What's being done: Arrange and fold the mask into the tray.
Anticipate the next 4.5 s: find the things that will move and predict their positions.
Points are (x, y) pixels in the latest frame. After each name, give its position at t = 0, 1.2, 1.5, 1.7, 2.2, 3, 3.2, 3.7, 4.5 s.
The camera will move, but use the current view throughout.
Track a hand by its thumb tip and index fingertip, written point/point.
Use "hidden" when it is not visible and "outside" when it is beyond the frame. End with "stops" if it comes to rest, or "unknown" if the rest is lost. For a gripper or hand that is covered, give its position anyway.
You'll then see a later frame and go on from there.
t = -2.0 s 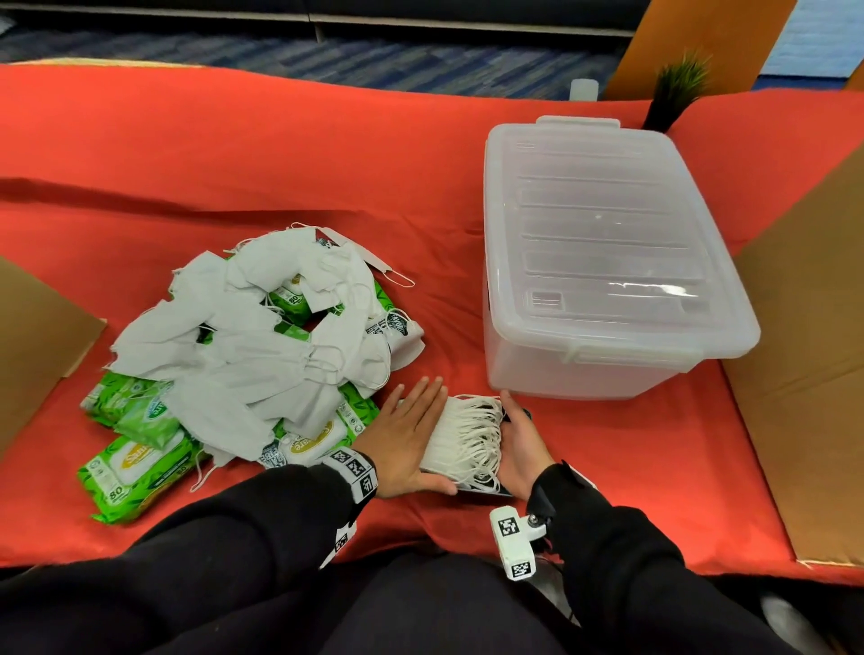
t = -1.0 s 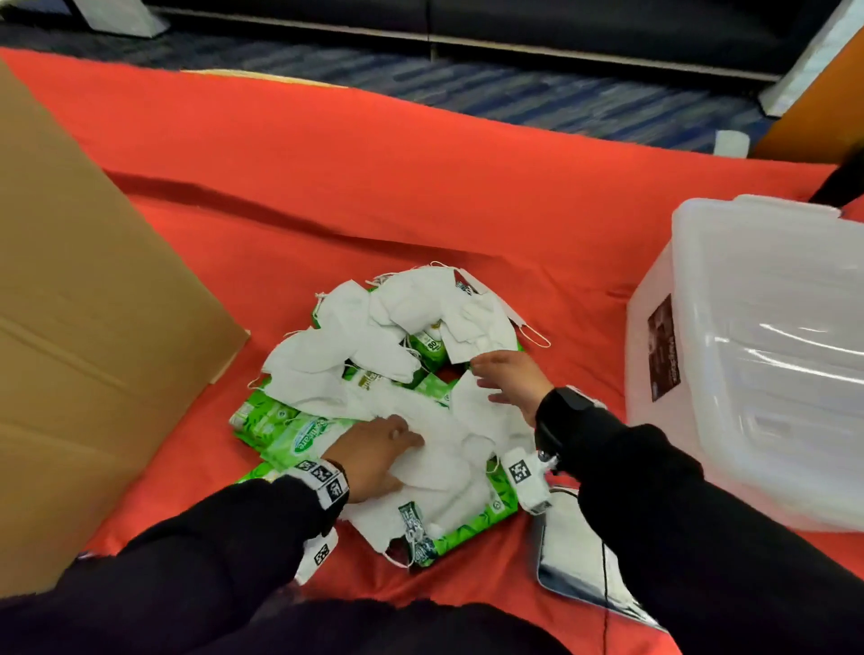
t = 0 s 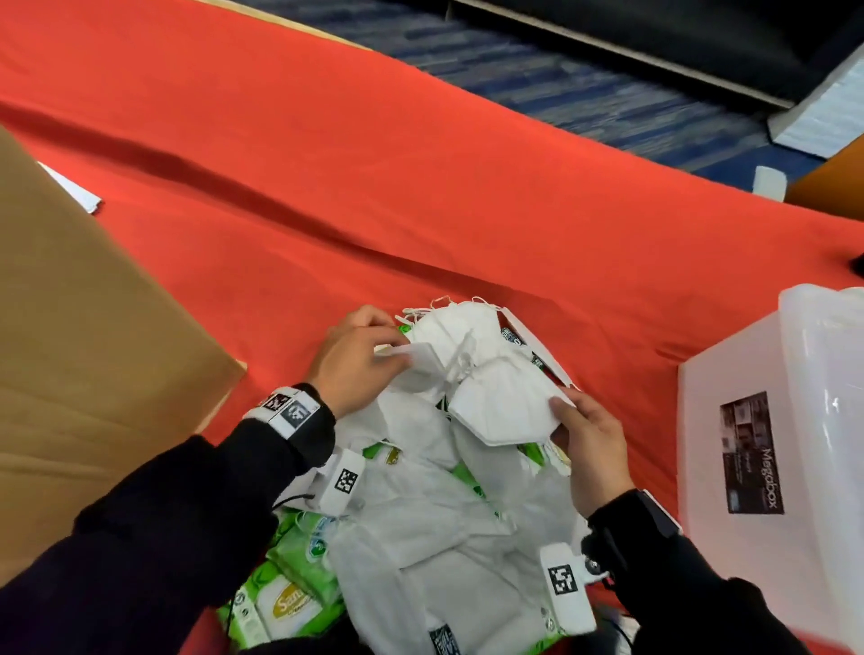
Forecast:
white folded face mask: (505, 401) (511, 478) (479, 470) (492, 485) (464, 496) (509, 565) (563, 608) outside outside
white folded face mask: (413, 365) (372, 428) (448, 462) (484, 494) (461, 502) (506, 570) (561, 615) outside outside
left hand: (408, 357)/(403, 356) (355, 424)/(353, 407) (430, 483)/(439, 448) (464, 519)/(464, 490) (442, 513)/(423, 467) (469, 609)/(482, 536) (542, 632)/(537, 521) outside outside
right hand: (551, 403)/(544, 393) (523, 475)/(524, 452) (497, 482)/(493, 458) (503, 474)/(478, 455) (543, 498)/(531, 511) (551, 606)/(553, 591) (592, 646)/(601, 646) outside outside/(679, 636)

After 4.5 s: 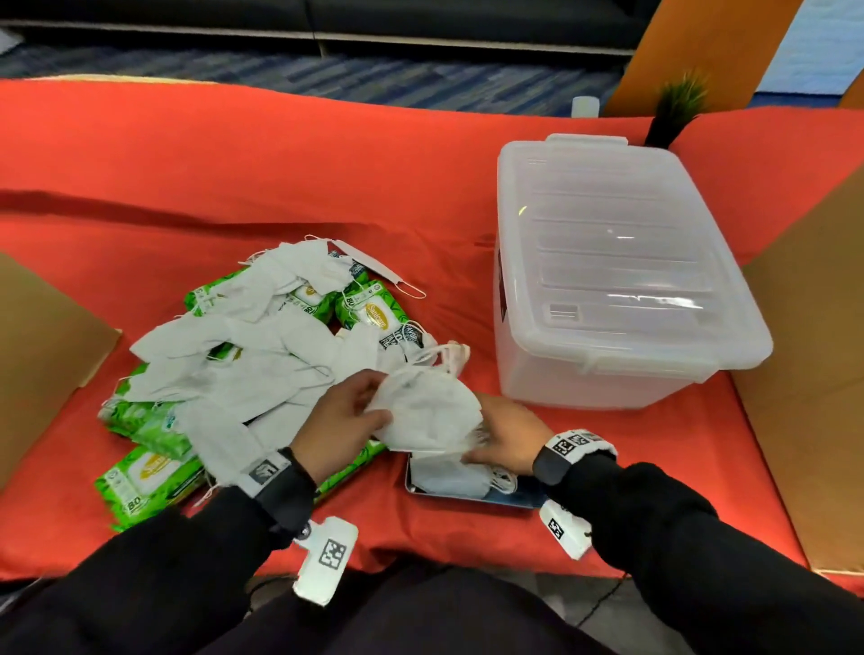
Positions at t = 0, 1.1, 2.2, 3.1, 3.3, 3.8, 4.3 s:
white folded face mask: (425, 409) (447, 476) hidden hidden hidden hidden hidden
white folded face mask: (425, 409) (447, 479) hidden hidden hidden hidden hidden
left hand: (387, 414)/(398, 389) (419, 458)/(410, 438) (439, 474)/(456, 387) (327, 380)/(320, 347) (289, 407)/(279, 359) (230, 353)/(218, 334) (254, 286)/(238, 254)
right hand: (461, 456)/(458, 407) (488, 415)/(459, 436) (509, 402)/(467, 416) (446, 343)/(444, 342) (362, 313)/(356, 314) (291, 266)/(306, 255) (320, 316)/(340, 320)

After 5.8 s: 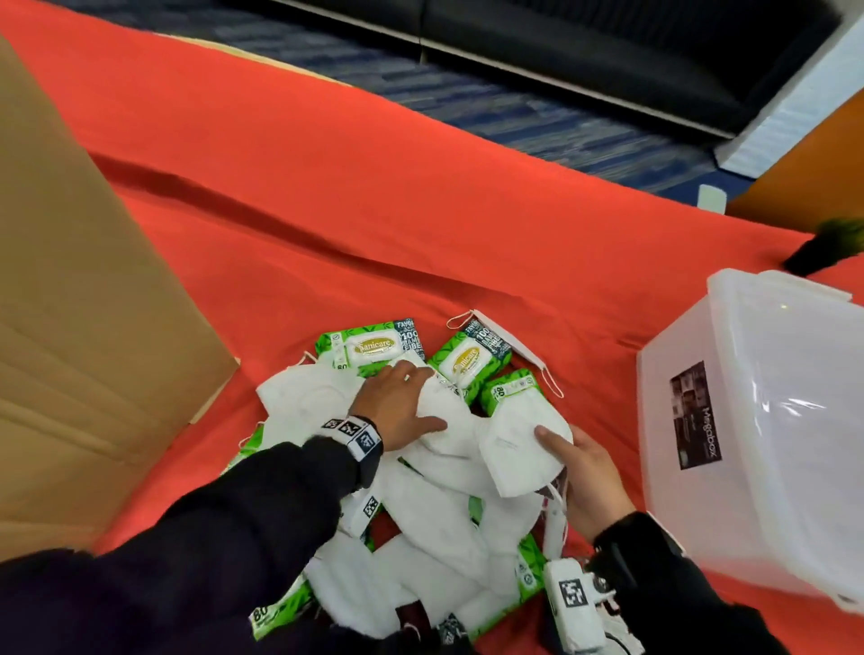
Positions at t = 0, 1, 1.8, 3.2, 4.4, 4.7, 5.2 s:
small bunch of white folded masks: (521, 443) (531, 529) (641, 595) outside outside hidden hidden
left hand: (444, 426)/(431, 374) (536, 543)/(526, 505) (633, 623)/(639, 579) outside (576, 621)/(586, 602) (654, 645)/(613, 550) outside/(655, 565)
right hand: (537, 430)/(533, 426) (599, 542)/(571, 538) (703, 644)/(711, 631) (645, 651)/(632, 576) (696, 605)/(646, 600) (701, 598)/(658, 591) (725, 600)/(660, 589)

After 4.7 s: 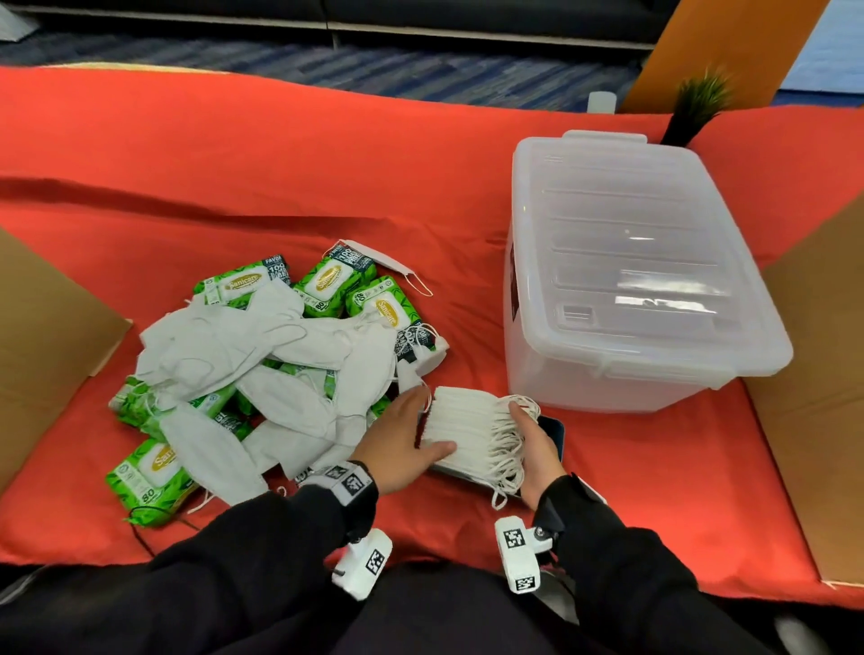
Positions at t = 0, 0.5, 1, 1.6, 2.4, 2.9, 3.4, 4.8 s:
small bunch of white folded masks: (213, 344) (213, 344) (213, 344) (213, 344) (213, 344) (246, 341) (257, 334) (257, 320)
left hand: (455, 444)/(431, 386) (456, 469)/(472, 392) (468, 481)/(485, 387) (480, 480)/(475, 400) (232, 384)/(236, 372) (214, 382)/(208, 344) (211, 345)/(206, 314) (222, 312)/(212, 262)
right hand: (501, 404)/(489, 418) (523, 402)/(482, 412) (528, 398)/(487, 409) (517, 409)/(508, 428) (359, 362)/(354, 358) (268, 350)/(285, 328) (281, 287)/(296, 279) (272, 308)/(273, 292)

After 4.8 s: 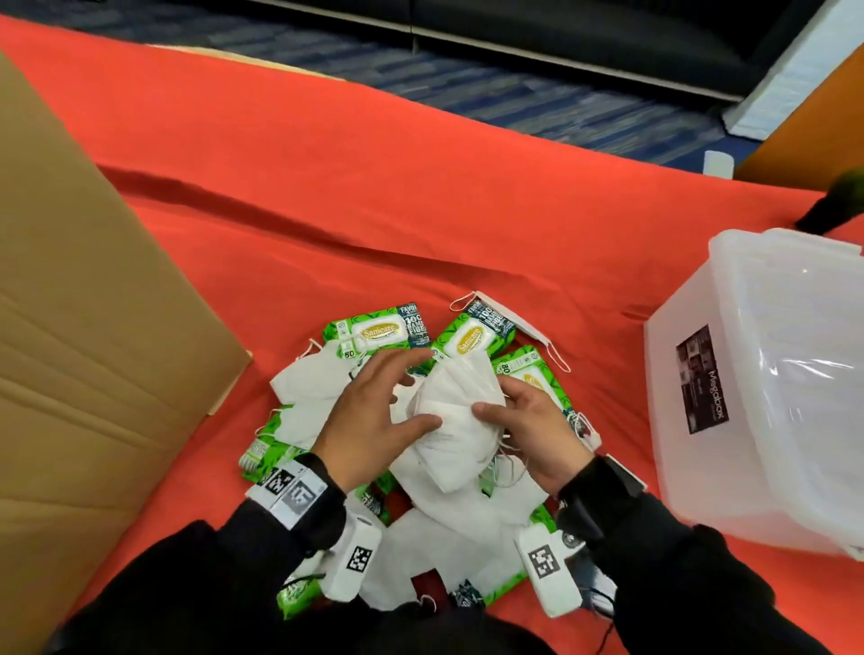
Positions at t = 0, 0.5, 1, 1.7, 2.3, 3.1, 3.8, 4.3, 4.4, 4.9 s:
small bunch of white folded masks: (456, 419) (442, 465) (539, 513) (626, 584) (616, 491) (675, 618) (669, 591) (645, 607) (656, 611) (645, 605)
left hand: (436, 415)/(434, 356) (423, 418)/(423, 417) (510, 492)/(518, 457) (595, 552)/(599, 546) (586, 518)/(590, 504) (646, 612)/(655, 597) (635, 581)/(636, 565) (611, 593)/(622, 584) (603, 617)/(620, 612) (630, 607)/(620, 595)
right hand: (475, 408)/(470, 383) (517, 460)/(519, 464) (558, 507)/(578, 509) (718, 545)/(735, 561) (650, 588)/(639, 511) (661, 602)/(648, 510) (730, 600)/(719, 539) (724, 619)/(733, 619) (720, 614)/(725, 604) (698, 580)/(685, 573)

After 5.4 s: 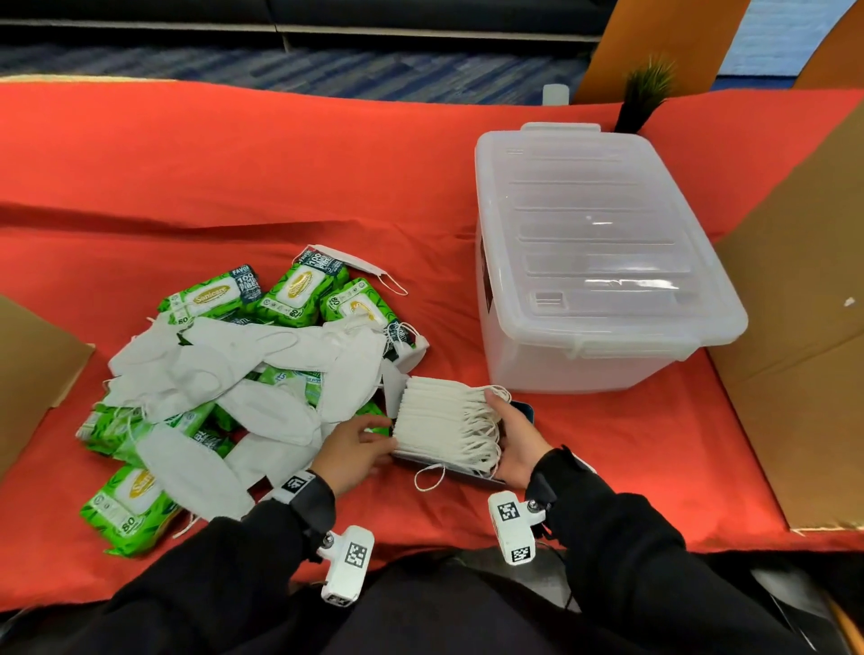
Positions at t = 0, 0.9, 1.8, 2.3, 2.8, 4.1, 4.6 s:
left hand: (398, 441)/(392, 425) (435, 468)/(452, 400) (469, 479)/(448, 381) (423, 380)/(426, 389) (407, 371)/(407, 381) (409, 398)/(416, 395) (260, 385)/(261, 378)
right hand: (479, 393)/(454, 409) (493, 392)/(457, 407) (507, 388)/(465, 404) (494, 375)/(461, 395) (500, 375)/(460, 392) (488, 391)/(465, 408) (423, 359)/(413, 355)

